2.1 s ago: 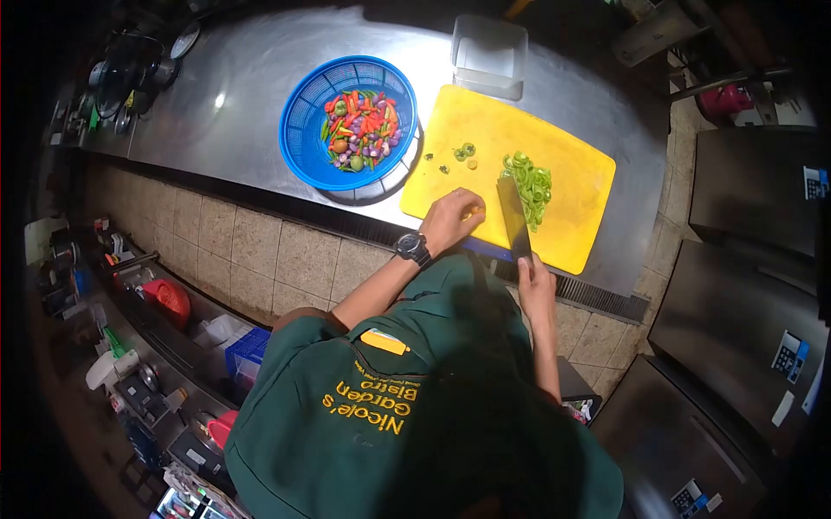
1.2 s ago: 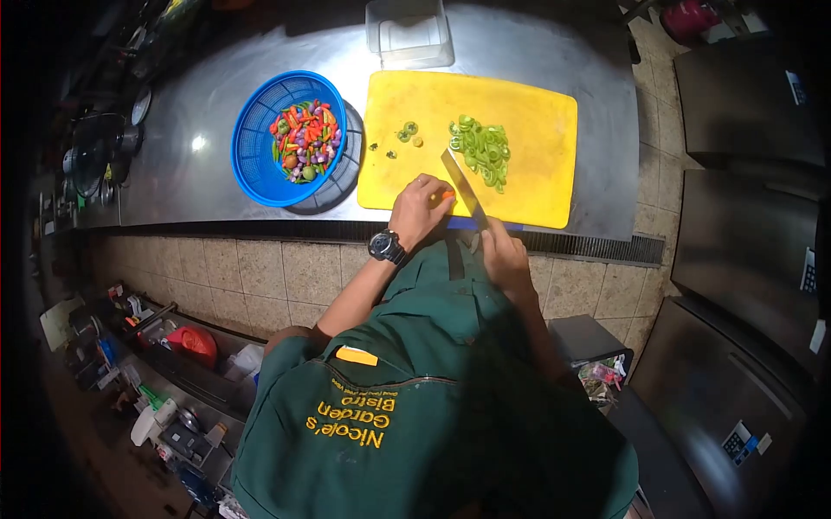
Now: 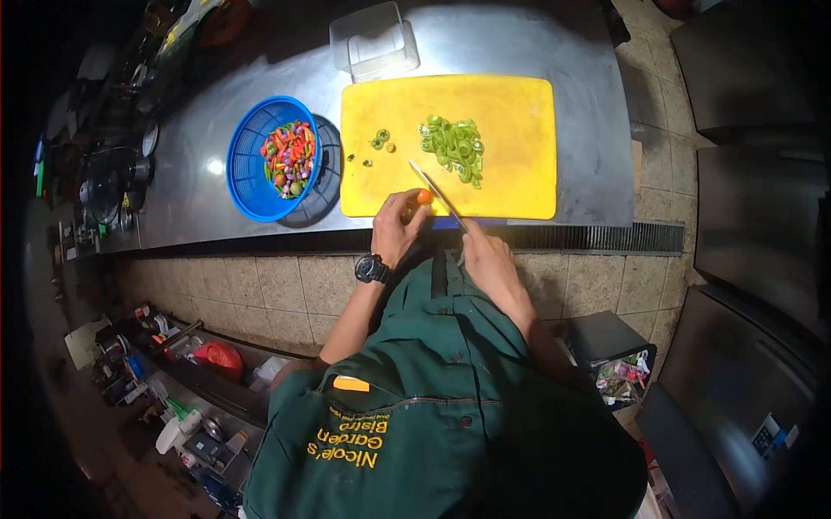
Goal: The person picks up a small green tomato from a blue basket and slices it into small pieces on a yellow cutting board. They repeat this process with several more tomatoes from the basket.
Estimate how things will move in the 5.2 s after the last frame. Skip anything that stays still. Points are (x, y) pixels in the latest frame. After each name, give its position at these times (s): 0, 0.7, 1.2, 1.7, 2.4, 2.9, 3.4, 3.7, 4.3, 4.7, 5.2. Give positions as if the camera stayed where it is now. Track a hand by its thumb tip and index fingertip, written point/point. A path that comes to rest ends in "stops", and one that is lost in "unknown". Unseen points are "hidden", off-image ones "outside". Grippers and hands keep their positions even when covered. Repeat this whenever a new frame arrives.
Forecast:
steel cleaver knife: (436, 191) (425, 186) (410, 181) (429, 174) (416, 181) (411, 180) (408, 168) (402, 165) (408, 165) (481, 148) (462, 190)
small orange tomato: (425, 197) (431, 197) (428, 196) (423, 197) (444, 192) (444, 192) (444, 192) (444, 192) (444, 192) (444, 192) (435, 199)
left hand: (425, 207)/(420, 193) (424, 204)/(419, 197) (425, 203)/(419, 198) (426, 200)/(418, 190) (424, 202)/(422, 196) (422, 201)/(421, 196) (420, 204)/(421, 197) (416, 204)/(421, 198) (419, 206)/(421, 199) (438, 168)/(438, 165) (429, 211)/(430, 202)
right hand: (468, 238)/(466, 221) (465, 231)/(464, 213) (452, 230)/(449, 208) (459, 212)/(459, 198) (447, 226)/(446, 198) (445, 217)/(442, 192) (434, 215)/(436, 197) (429, 208)/(430, 191) (433, 210)/(433, 192) (486, 196)/(490, 192) (477, 235)/(482, 225)

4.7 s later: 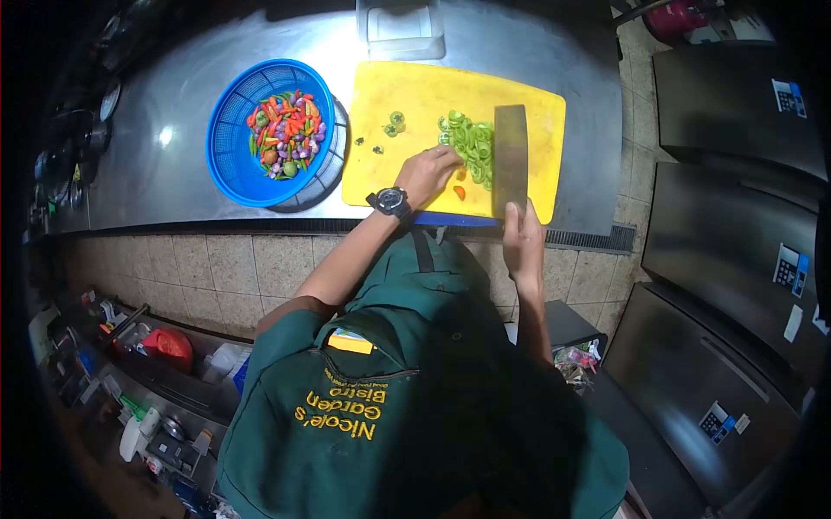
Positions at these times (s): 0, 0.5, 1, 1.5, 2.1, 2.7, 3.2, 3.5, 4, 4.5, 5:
steel cleaver knife: (510, 158) (478, 192) (451, 179) (456, 194) (434, 171) (441, 169) (438, 168) (436, 165) (435, 175) (428, 166) (459, 146)
left hand: (458, 167)/(458, 164) (446, 210)/(447, 201) (451, 206)/(449, 198) (452, 204)/(453, 197) (448, 204)/(451, 197) (444, 201)/(448, 197) (436, 200)/(446, 195) stops
right hand: (512, 205)/(511, 200) (490, 238)/(492, 227) (477, 227)/(478, 210) (482, 240)/(483, 223) (467, 216)/(465, 197) (466, 216)/(465, 197) (463, 216)/(462, 196) (462, 209)/(461, 192) (461, 219)/(459, 201) (455, 210)/(453, 190) (475, 189)/(477, 181)

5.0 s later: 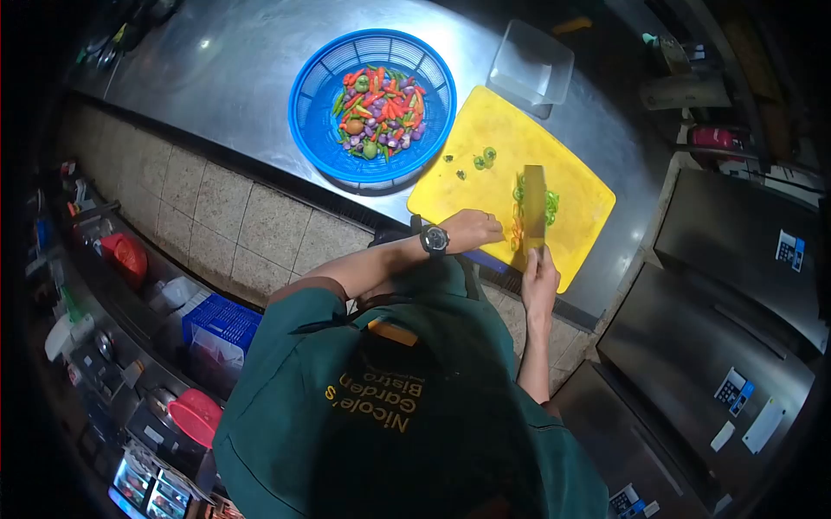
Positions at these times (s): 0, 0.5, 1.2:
steel cleaver knife: (534, 208) (554, 232) (574, 224)
left hand: (485, 239)/(499, 237) (548, 215)/(558, 180) (548, 242)/(561, 222)
right hand: (532, 250)/(533, 242) (539, 265)/(543, 258) (560, 258)/(563, 250)

